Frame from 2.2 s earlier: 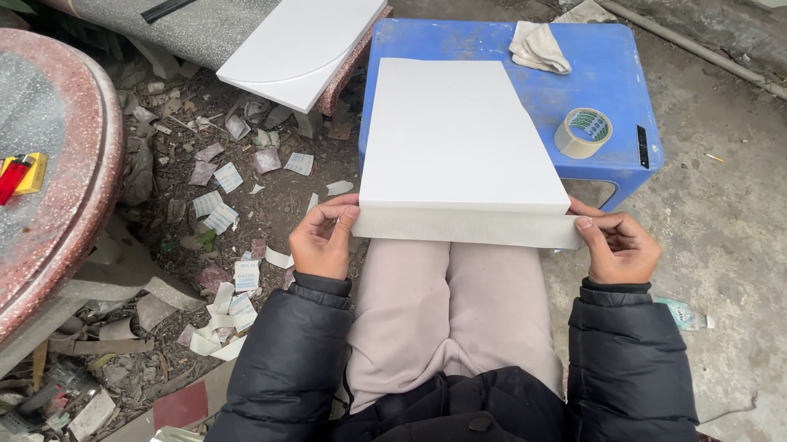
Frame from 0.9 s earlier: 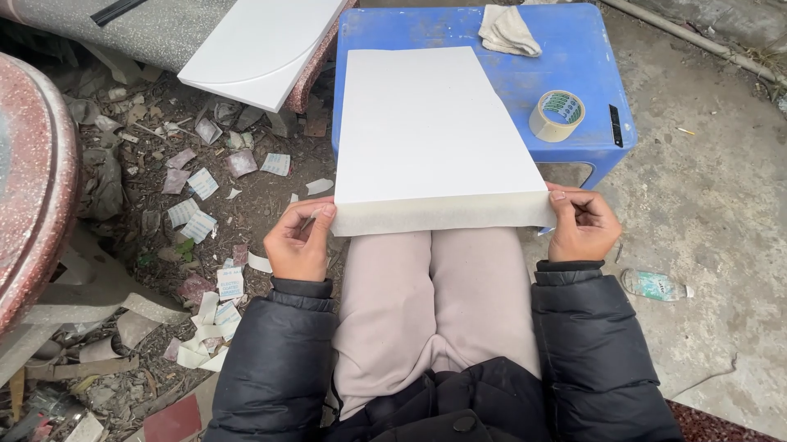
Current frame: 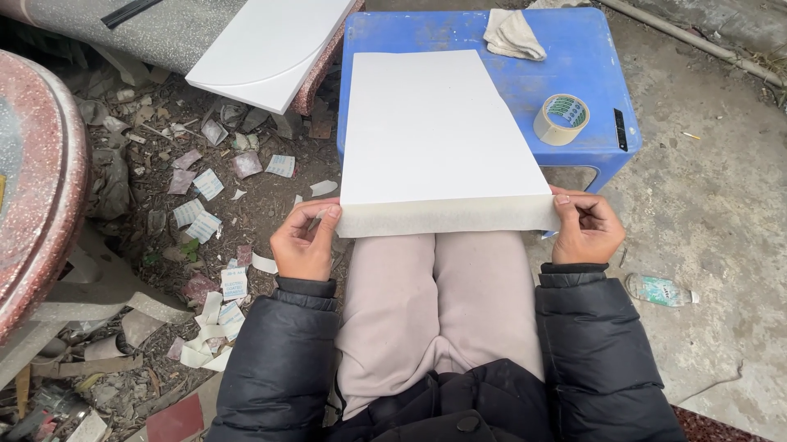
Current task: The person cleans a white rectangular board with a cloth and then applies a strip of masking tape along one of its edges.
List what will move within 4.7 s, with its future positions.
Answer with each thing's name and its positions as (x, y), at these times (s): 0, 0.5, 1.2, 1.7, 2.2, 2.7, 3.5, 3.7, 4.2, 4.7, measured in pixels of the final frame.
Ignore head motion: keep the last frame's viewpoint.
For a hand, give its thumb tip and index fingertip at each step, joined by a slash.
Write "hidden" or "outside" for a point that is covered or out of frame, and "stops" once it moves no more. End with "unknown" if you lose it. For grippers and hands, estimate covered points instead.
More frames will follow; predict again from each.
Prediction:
left hand: (338, 207)/(336, 207) (338, 208)/(336, 208) (337, 207)/(335, 207) (338, 207)/(336, 207) (336, 207)/(335, 208) (336, 207)/(335, 208) (337, 206)/(336, 208) (337, 207)/(335, 207) (339, 207)/(338, 205) (337, 206)/(319, 183)

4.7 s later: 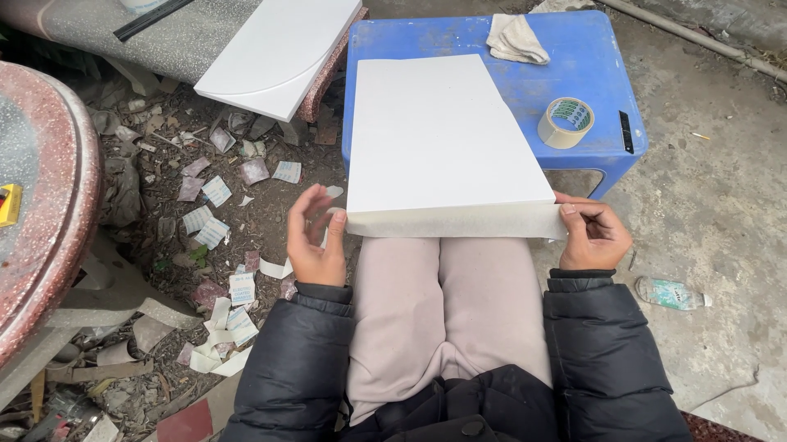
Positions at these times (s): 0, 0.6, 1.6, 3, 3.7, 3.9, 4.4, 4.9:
left hand: (340, 211)/(322, 189) (367, 214)/(368, 212) (377, 215)/(376, 212) (380, 212)/(379, 209) (381, 213)/(382, 211) (388, 213)/(390, 211) (400, 215)/(403, 212) (416, 215)/(419, 212)

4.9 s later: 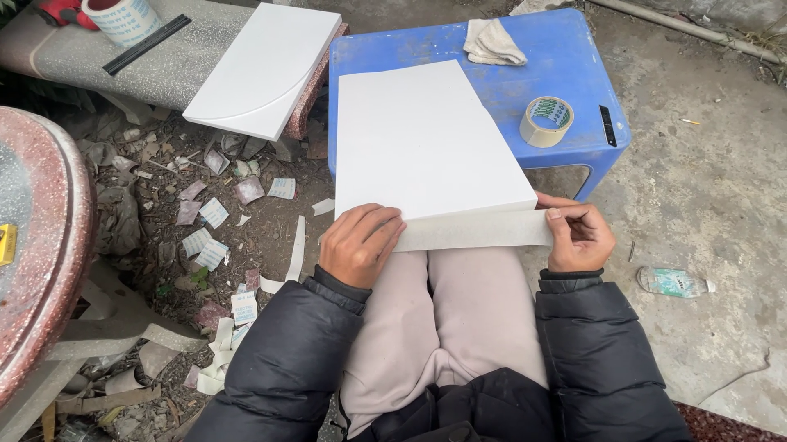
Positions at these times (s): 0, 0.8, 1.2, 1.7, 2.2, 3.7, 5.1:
left hand: (399, 224)/(402, 220) (405, 222)/(405, 220) (381, 224)/(381, 223) (367, 224)/(366, 225) (367, 225)/(367, 227) (380, 223)/(381, 224) (408, 222)/(407, 220)

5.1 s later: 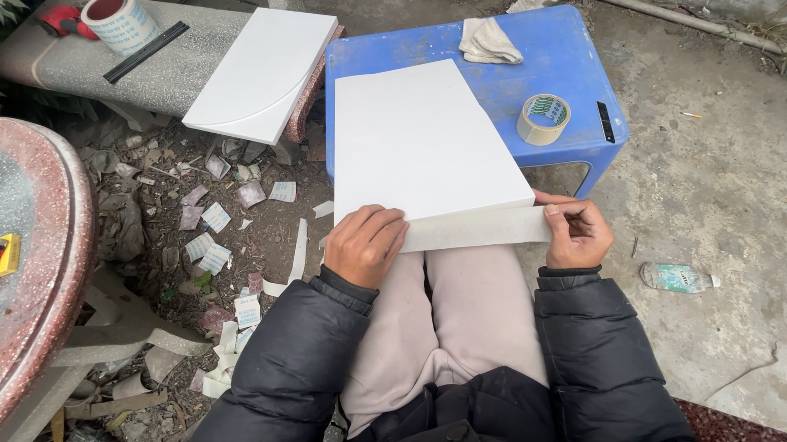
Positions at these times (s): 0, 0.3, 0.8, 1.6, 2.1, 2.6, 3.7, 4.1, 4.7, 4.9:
left hand: (404, 224)/(404, 222) (414, 223)/(413, 221) (413, 222)/(413, 219) (414, 222)/(411, 218) (412, 223)/(412, 218) (411, 222)/(413, 219) (424, 219)/(429, 219) (431, 217)/(437, 217) (443, 216)/(447, 216) (448, 216)/(452, 215)

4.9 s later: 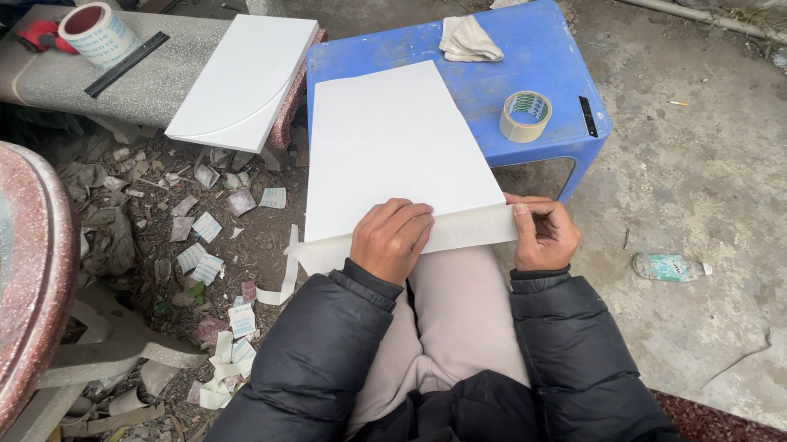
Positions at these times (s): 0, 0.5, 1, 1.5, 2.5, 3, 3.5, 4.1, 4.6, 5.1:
left hand: (427, 221)/(430, 220) (443, 217)/(445, 215) (459, 213)/(461, 212) (474, 210)/(476, 208) (493, 206)/(495, 203) (497, 204)/(499, 204) (499, 202)/(500, 201) (461, 212)/(463, 209) (411, 221)/(411, 220) (334, 235)/(332, 236)
right hand: (522, 201)/(519, 209) (521, 200)/(519, 207) (514, 199)/(513, 208) (513, 200)/(510, 206) (511, 198)/(508, 204) (511, 198)/(508, 203) (510, 196)/(508, 201) (514, 194)/(512, 197) (535, 189)/(529, 182) (464, 195)/(471, 162)

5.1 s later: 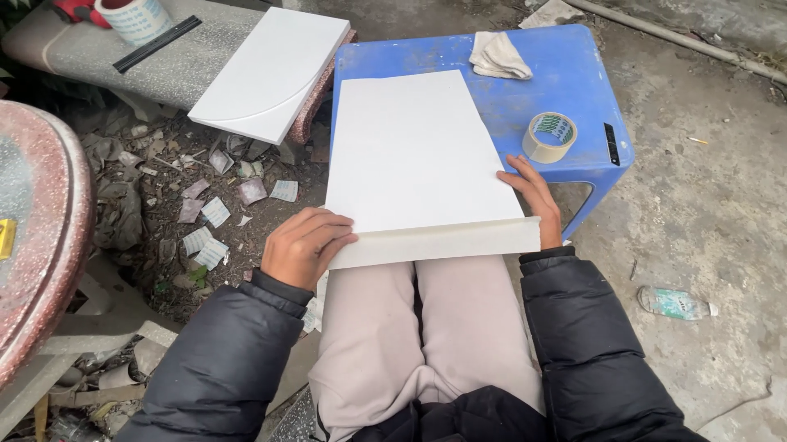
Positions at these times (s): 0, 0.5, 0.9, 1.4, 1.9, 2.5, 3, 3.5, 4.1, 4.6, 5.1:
white rectangular board: (413, 149) (410, 142) (428, 128) (431, 129) (433, 131) (436, 133) (435, 136) (429, 134) (417, 132) stops
strip of masking tape: (430, 242) (425, 230) (450, 186) (454, 189) (453, 195) (458, 197) (457, 202) (447, 198) (419, 202) (413, 201) (412, 205)
left hand: (355, 232)/(352, 233) (338, 220)/(334, 218) (353, 176)/(346, 174) (355, 191)/(354, 181) (350, 206)/(354, 186) (370, 195)/(364, 188) (395, 199)/(391, 191) (439, 192)/(430, 179) (501, 184)/(496, 170) (539, 181)/(533, 168) (537, 192)/(533, 174)
right hand: (487, 207)/(498, 175) (490, 208)/(493, 164) (518, 154)/(535, 121) (507, 167)/(546, 120) (503, 176)/(542, 127) (503, 173)/(542, 130) (500, 172)/(538, 134) (502, 159)/(534, 131) (512, 168)/(543, 141) (543, 225)/(576, 190) (512, 185)/(548, 145)

